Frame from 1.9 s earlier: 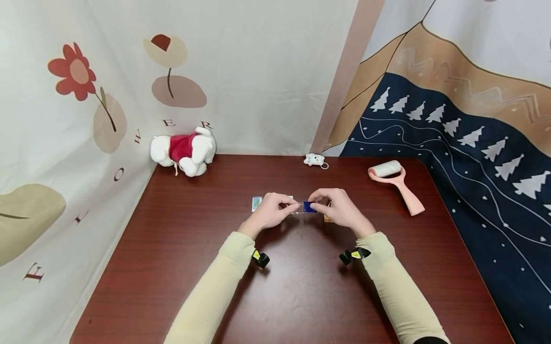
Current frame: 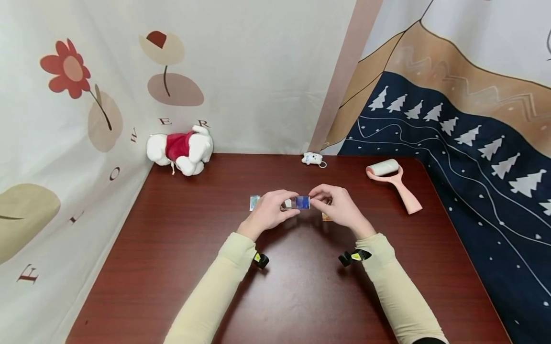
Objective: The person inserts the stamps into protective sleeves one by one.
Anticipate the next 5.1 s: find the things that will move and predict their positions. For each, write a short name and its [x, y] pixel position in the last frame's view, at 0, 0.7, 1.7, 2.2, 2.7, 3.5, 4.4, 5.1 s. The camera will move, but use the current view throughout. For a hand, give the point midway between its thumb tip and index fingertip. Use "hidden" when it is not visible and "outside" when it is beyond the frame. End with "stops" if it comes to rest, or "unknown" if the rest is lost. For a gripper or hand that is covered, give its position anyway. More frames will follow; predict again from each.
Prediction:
left hand: [292, 204] [298, 203] [303, 203] [302, 203] [300, 204] [294, 205] [288, 199] [307, 205]
right hand: [302, 200] [300, 199] [303, 198] [307, 197] [316, 200] [323, 214] [322, 219] [324, 225]

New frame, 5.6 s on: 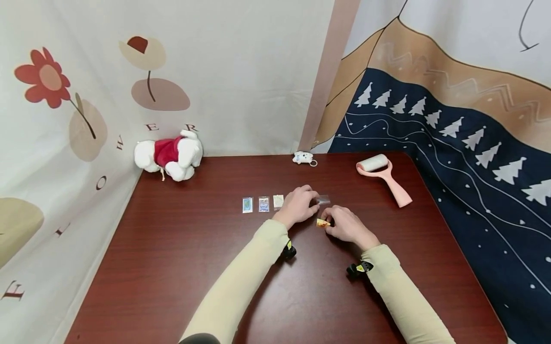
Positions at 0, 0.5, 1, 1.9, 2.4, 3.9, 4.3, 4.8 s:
orange-yellow stamp: [323, 223] [322, 222] [324, 219] [323, 204] [314, 200] [306, 199] stops
clear plastic stamp sleeve: [323, 200] [324, 201] [319, 203] [308, 205] [299, 208] [293, 205] stops
left hand: [311, 203] [314, 206] [312, 205] [301, 202] [292, 206] [285, 205] stops
right hand: [318, 226] [316, 226] [316, 223] [317, 203] [309, 199] [299, 198] stops

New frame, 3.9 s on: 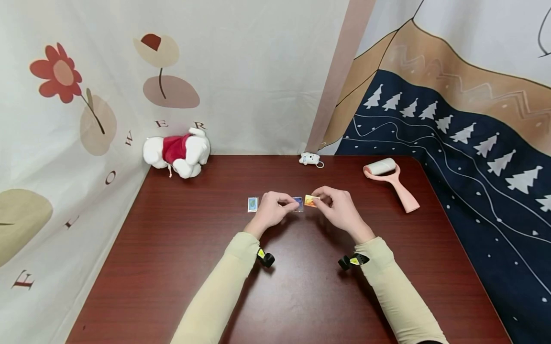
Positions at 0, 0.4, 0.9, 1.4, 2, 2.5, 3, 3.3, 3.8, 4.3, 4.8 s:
orange-yellow stamp: [312, 201] [310, 202] [311, 202] [310, 203] [310, 205] [307, 205] [308, 205] [307, 204] [304, 202] [305, 203] [311, 212]
clear plastic stamp sleeve: [299, 206] [298, 206] [299, 205] [299, 206] [300, 207] [300, 206] [301, 206] [300, 205] [301, 202] [304, 203] [310, 212]
left hand: [290, 206] [291, 205] [291, 205] [292, 205] [295, 205] [294, 202] [296, 202] [297, 208] [296, 203] [302, 204] [301, 207]

